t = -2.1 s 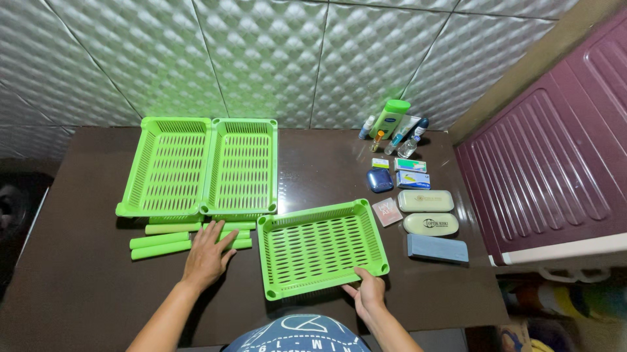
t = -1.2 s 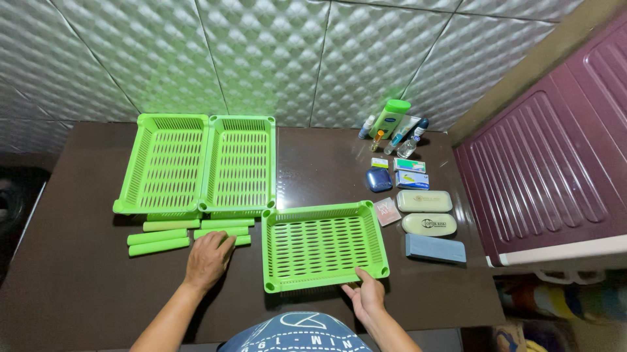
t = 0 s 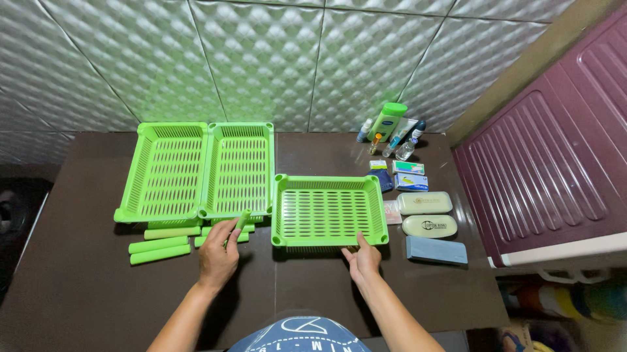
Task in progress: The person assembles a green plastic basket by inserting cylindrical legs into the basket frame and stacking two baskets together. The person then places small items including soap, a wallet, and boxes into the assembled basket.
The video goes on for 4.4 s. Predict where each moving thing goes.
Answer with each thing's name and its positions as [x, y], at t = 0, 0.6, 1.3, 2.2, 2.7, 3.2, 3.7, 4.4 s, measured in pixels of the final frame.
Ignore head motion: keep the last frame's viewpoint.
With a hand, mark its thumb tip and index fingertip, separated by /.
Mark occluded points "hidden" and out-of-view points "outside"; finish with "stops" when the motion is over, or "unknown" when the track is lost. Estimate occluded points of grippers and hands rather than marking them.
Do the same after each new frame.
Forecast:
green cylindrical leg: [238, 225] [273, 214] [308, 205] [389, 159] [380, 161] stops
green cylindrical leg: [221, 239] [221, 239] [221, 239] [218, 239] [218, 241] [219, 243] [251, 225] [375, 189]
left hand: [237, 231]/[237, 219] [267, 207]/[273, 201] [300, 197]/[306, 195] [233, 248]/[229, 230] [228, 246]/[230, 232] [228, 248]/[232, 233] [251, 218]/[250, 209] [275, 215]/[259, 199]
right hand: [360, 233]/[358, 231] [364, 240]/[366, 236] [307, 234]/[313, 205] [388, 150]/[398, 151] [376, 154]/[388, 155] [373, 158]/[386, 158] [360, 165]/[375, 149] [381, 187]/[380, 181]

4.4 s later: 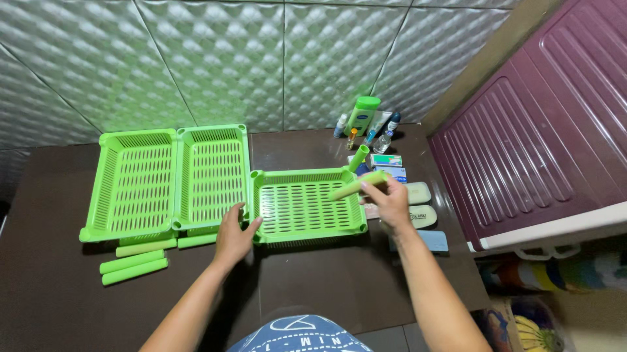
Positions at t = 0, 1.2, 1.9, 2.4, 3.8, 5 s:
green cylindrical leg: [358, 186] [375, 217] stops
green cylindrical leg: [203, 240] [203, 240] [209, 236] [212, 242] [245, 160] [252, 165]
left hand: [259, 219]/[242, 203] [260, 225]/[251, 210] [223, 251]/[217, 233] [214, 248]/[219, 234] [249, 158]/[241, 150] [257, 168]/[247, 152]
right hand: [364, 183]/[362, 178] [366, 216]/[377, 216] [367, 215]/[378, 216] [393, 219]/[412, 205] [291, 226]/[297, 210] [294, 229]/[299, 221]

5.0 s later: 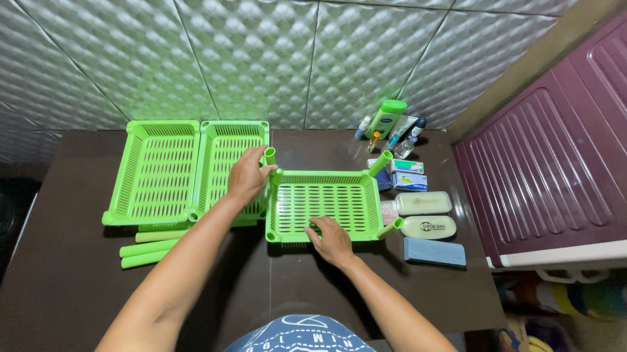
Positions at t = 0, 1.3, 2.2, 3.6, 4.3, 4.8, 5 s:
green cylindrical leg: [235, 223] [242, 236] [278, 222] [272, 230] [270, 217] stops
left hand: [275, 165]/[265, 148] [234, 245]/[243, 234] [275, 220]/[279, 200] [271, 231]/[276, 215] [219, 207]/[222, 210] [218, 215]/[216, 211] [219, 218]/[213, 208]
right hand: [307, 229]/[312, 220] [287, 242]/[288, 220] [279, 235]/[277, 228] [277, 240]/[279, 231] [302, 239]/[287, 227] [298, 235]/[289, 223] [297, 236]/[290, 223]

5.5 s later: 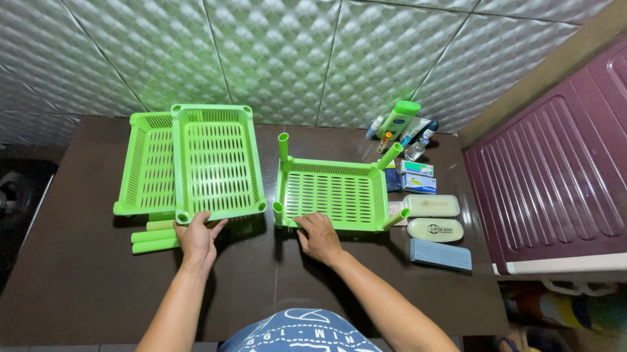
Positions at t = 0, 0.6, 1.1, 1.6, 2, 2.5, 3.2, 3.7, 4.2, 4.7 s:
green slotted basket with pale rim: [218, 162] [261, 120] [333, 163] [355, 160] [353, 163] [346, 169] [344, 169] stops
left hand: [205, 212]/[195, 201] [269, 204]/[245, 191] [261, 162]/[247, 149] [284, 152]/[289, 156] [287, 164]/[283, 165] [281, 170]/[278, 169] [279, 170]/[276, 168] [279, 171]/[276, 168] [280, 127]/[275, 119] [285, 126]/[283, 126]
right hand: [301, 233]/[295, 219] [314, 192]/[332, 167] [401, 168]/[400, 154] [415, 130]/[415, 130] [404, 129]/[405, 129] [398, 135]/[402, 134] [396, 137]/[401, 132] stops

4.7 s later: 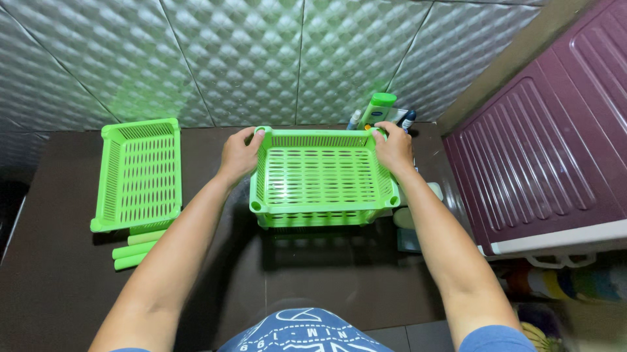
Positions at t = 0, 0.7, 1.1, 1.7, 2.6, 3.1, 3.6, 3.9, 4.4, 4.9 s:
green slotted plastic basket: [315, 198] [315, 198] [315, 198] [315, 198] [315, 198] [315, 198] [318, 202] [307, 198] [290, 185] [283, 179]
green slotted basket with pale rim: [322, 171] [322, 172] [323, 171] [322, 174] [319, 174] [320, 177] [322, 178] [309, 170] [291, 156] [283, 147]
left hand: [262, 131]/[261, 130] [259, 131]/[258, 131] [259, 131]/[258, 130] [259, 132]/[257, 131] [258, 157]/[262, 160] [261, 162]/[266, 170] [263, 160]/[273, 167] [248, 154]/[269, 159] [230, 141]/[251, 148] [203, 136]/[210, 139]
right hand: [374, 132]/[377, 124] [404, 189]/[396, 171] [381, 213]/[379, 199] [408, 187]/[393, 176] [385, 169]/[381, 158] [386, 171]/[379, 162] [386, 170]/[378, 164] [374, 163]/[364, 157] [353, 146]/[344, 140] [347, 138]/[339, 134]

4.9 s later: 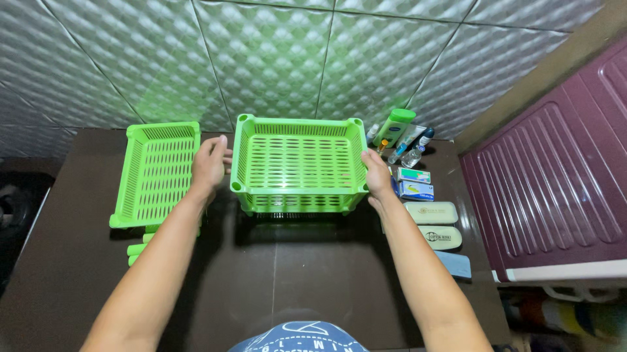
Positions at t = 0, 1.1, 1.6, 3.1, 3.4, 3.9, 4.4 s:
green cylindrical leg: [140, 259] [164, 256] [262, 192] [375, 109] stops
green cylindrical leg: [142, 248] [142, 248] [142, 248] [155, 249] [125, 238] [189, 110] [234, 95]
left hand: [223, 139]/[229, 142] [186, 251]/[183, 242] [230, 178]/[228, 164] [161, 245]/[159, 251] [135, 239]/[129, 236] [200, 116]/[192, 110] [239, 104]/[235, 92]
right hand: [364, 152]/[355, 147] [389, 158]/[392, 151] [277, 210]/[276, 184] [369, 107]/[377, 98] [366, 110]/[372, 105] stops

